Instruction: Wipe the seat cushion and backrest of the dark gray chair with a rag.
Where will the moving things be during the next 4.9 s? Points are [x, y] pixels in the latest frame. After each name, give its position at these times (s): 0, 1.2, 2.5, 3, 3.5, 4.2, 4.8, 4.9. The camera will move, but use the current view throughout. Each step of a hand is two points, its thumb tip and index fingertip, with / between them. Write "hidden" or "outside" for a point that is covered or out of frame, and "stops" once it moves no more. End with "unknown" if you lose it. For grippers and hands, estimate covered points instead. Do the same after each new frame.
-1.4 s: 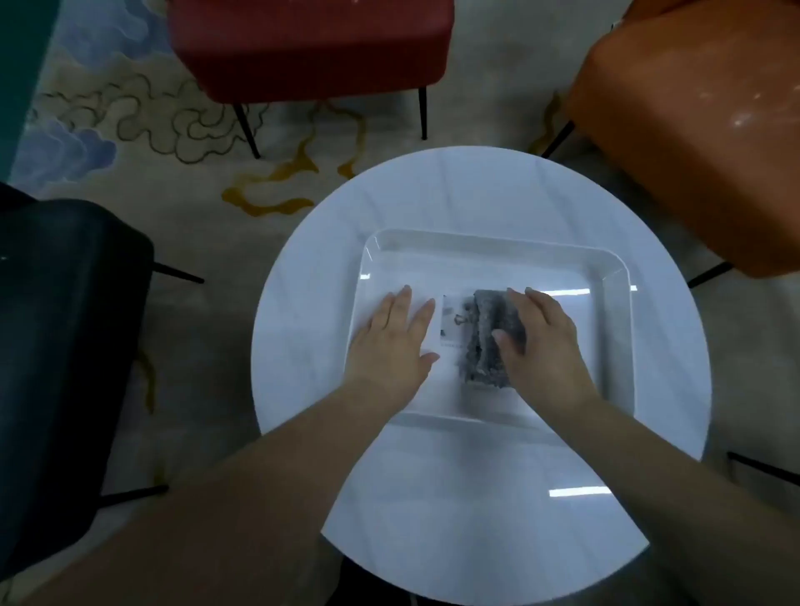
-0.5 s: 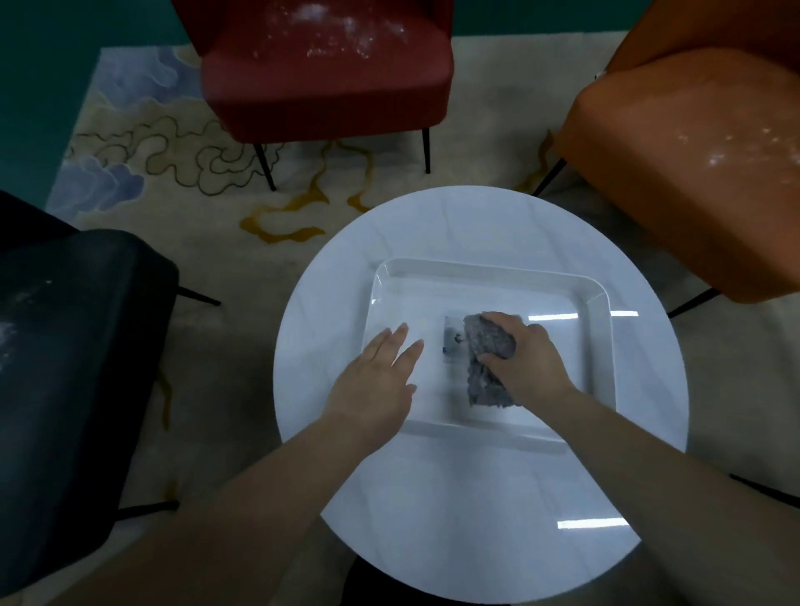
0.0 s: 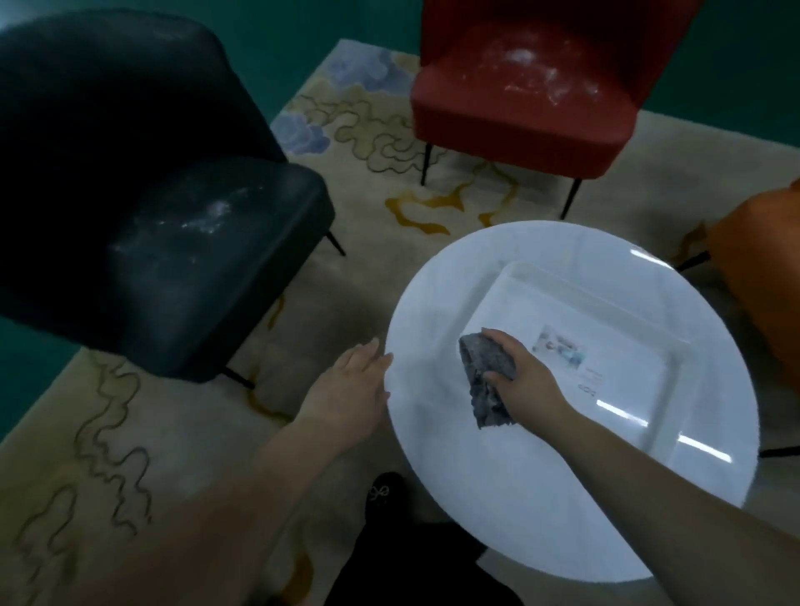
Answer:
gray rag: [489, 377] outside outside outside outside outside outside outside
left hand: [389, 383]/[388, 343] outside outside outside outside outside outside outside
right hand: [488, 368]/[482, 328] outside outside outside outside outside outside outside

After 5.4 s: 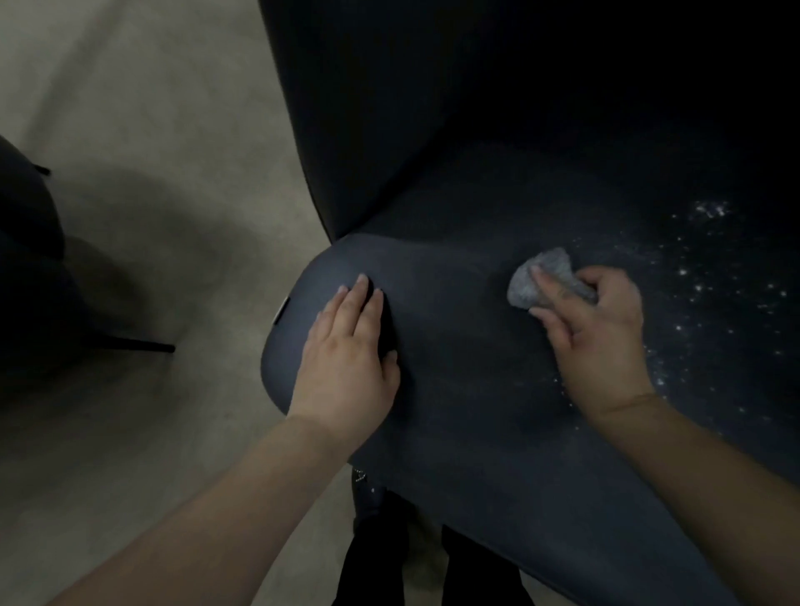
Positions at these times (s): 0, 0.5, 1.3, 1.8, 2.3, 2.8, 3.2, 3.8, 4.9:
gray rag: [545, 281] [585, 272] [680, 205] [662, 170] [738, 215] [733, 247] [799, 249] [662, 303] [671, 352]
left hand: [394, 346]/[377, 282] [444, 319]/[429, 253] [541, 262]/[532, 194] [551, 244]/[533, 174] [602, 239]/[591, 171] [627, 240]/[621, 172] [636, 255]/[635, 185] [608, 285]/[614, 220] [488, 345]/[509, 284]
right hand: [536, 307]/[530, 269] [571, 296]/[577, 254] [659, 225]/[673, 186] [646, 186]/[659, 162] [710, 232]/[722, 206] [708, 274]/[733, 230] [771, 268]/[783, 239] [644, 328]/[645, 300] [643, 370]/[674, 332]

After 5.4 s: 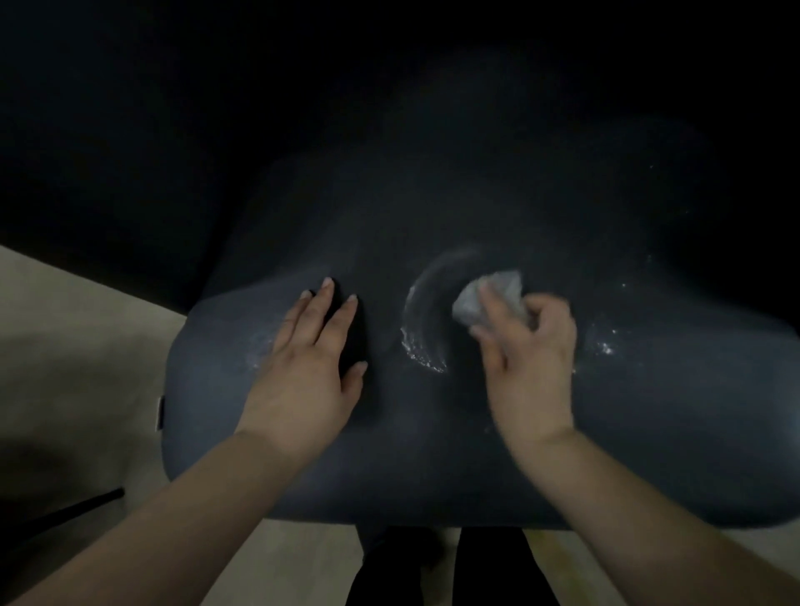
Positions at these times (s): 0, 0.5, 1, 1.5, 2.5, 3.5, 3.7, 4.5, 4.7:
gray rag: [490, 301] [435, 337] [400, 333] [402, 342] [553, 325] [605, 285] [678, 296] [630, 265] [720, 218]
left hand: [363, 362]/[352, 293] [356, 375]/[338, 304] [347, 377]/[331, 305] [322, 382]/[296, 311] [413, 368]/[401, 296] [508, 318]/[503, 249] [513, 304]/[507, 238] [576, 265]/[545, 190] [593, 274]/[547, 189]
right hand: [479, 329]/[483, 284] [432, 367]/[422, 324] [405, 357]/[385, 320] [407, 367]/[382, 335] [547, 348]/[548, 314] [593, 314]/[601, 272] [656, 318]/[680, 276] [624, 293]/[632, 247] [711, 225]/[735, 210]

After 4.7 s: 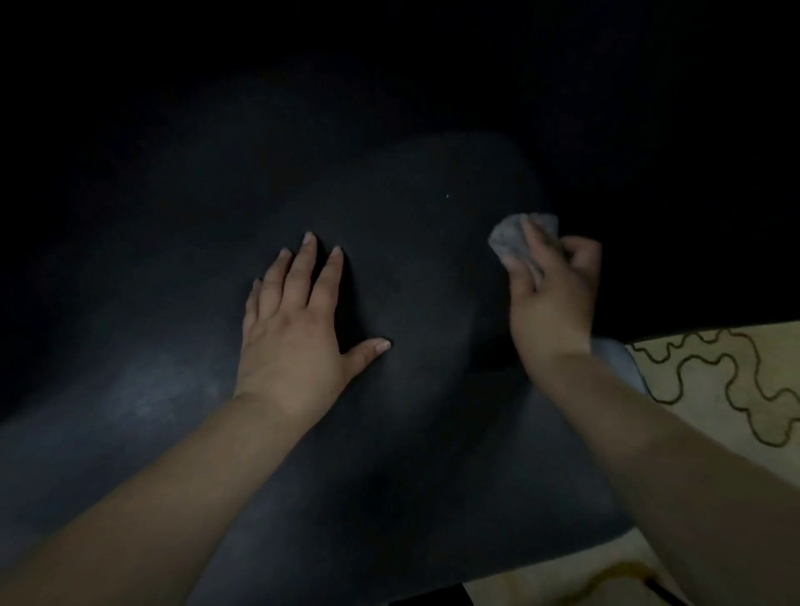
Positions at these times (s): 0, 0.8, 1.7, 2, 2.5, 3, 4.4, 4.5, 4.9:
gray rag: [524, 242] [447, 238] [195, 294] [352, 223] [387, 312] [57, 412] hidden hidden hidden
left hand: [387, 338]/[331, 245] [342, 315]/[322, 255] [134, 312]/[104, 259] [73, 371]/[46, 320] [31, 473]/[27, 416] unknown
right hand: [515, 251]/[537, 231] [430, 273]/[431, 237] [173, 332]/[188, 311] [349, 251]/[328, 231] [393, 352]/[381, 308] [73, 487]/outside unknown

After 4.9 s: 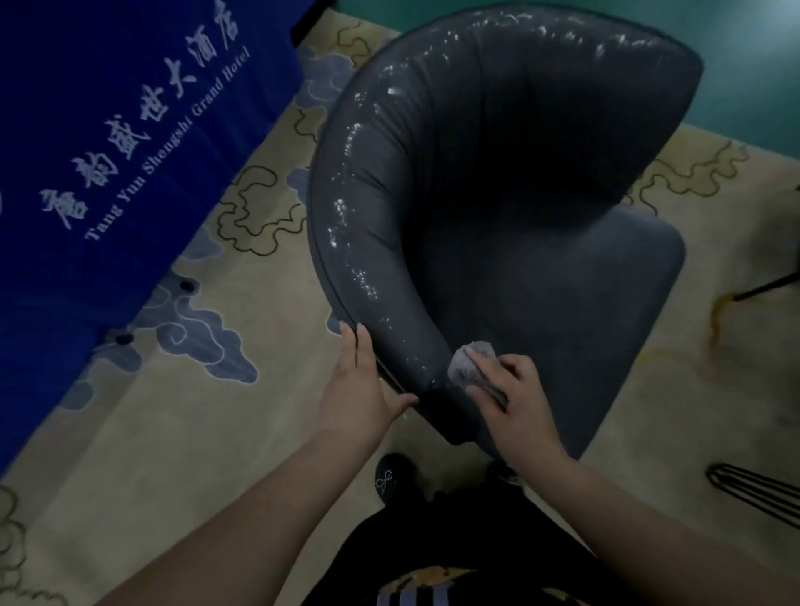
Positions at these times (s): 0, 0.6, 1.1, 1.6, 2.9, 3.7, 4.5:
gray rag: [475, 370] [443, 376] [417, 360] [385, 312] [351, 241] [343, 202] [357, 163]
left hand: [417, 391]/[355, 318] [405, 384]/[349, 312] [389, 366]/[336, 300] [378, 353]/[325, 291] [328, 257]/[319, 190] [321, 237]/[311, 163] [326, 204]/[319, 137]
right hand: [470, 389]/[470, 348] [442, 395]/[433, 357] [421, 377]/[400, 352] [389, 329]/[366, 307] [350, 257]/[340, 226] [327, 218]/[332, 193] [345, 176]/[351, 152]

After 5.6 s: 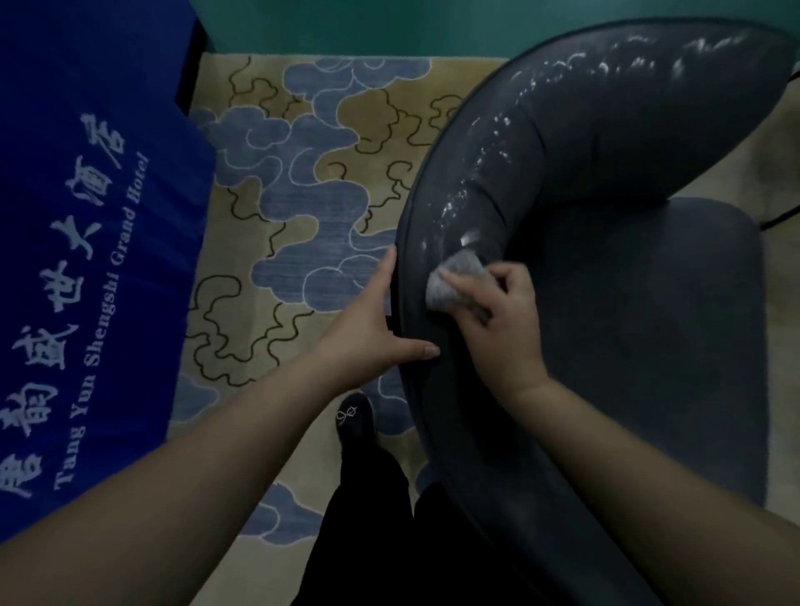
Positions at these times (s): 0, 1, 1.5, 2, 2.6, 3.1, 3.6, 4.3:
gray rag: [459, 282] [473, 178] [432, 170] [455, 149] [477, 183] [497, 162] [501, 119] [518, 94]
left hand: [439, 351]/[399, 241] [421, 310]/[413, 200] [415, 307]/[414, 201] [422, 289]/[421, 188] [442, 243]/[434, 142] [463, 175]/[476, 83] [454, 163]/[487, 78] [483, 127]/[521, 49]
right hand: [450, 300]/[444, 267] [456, 187]/[467, 156] [421, 183]/[417, 162] [444, 163]/[441, 136] [459, 202]/[463, 164] [479, 175]/[493, 139] [485, 133]/[496, 97] [502, 110]/[510, 73]

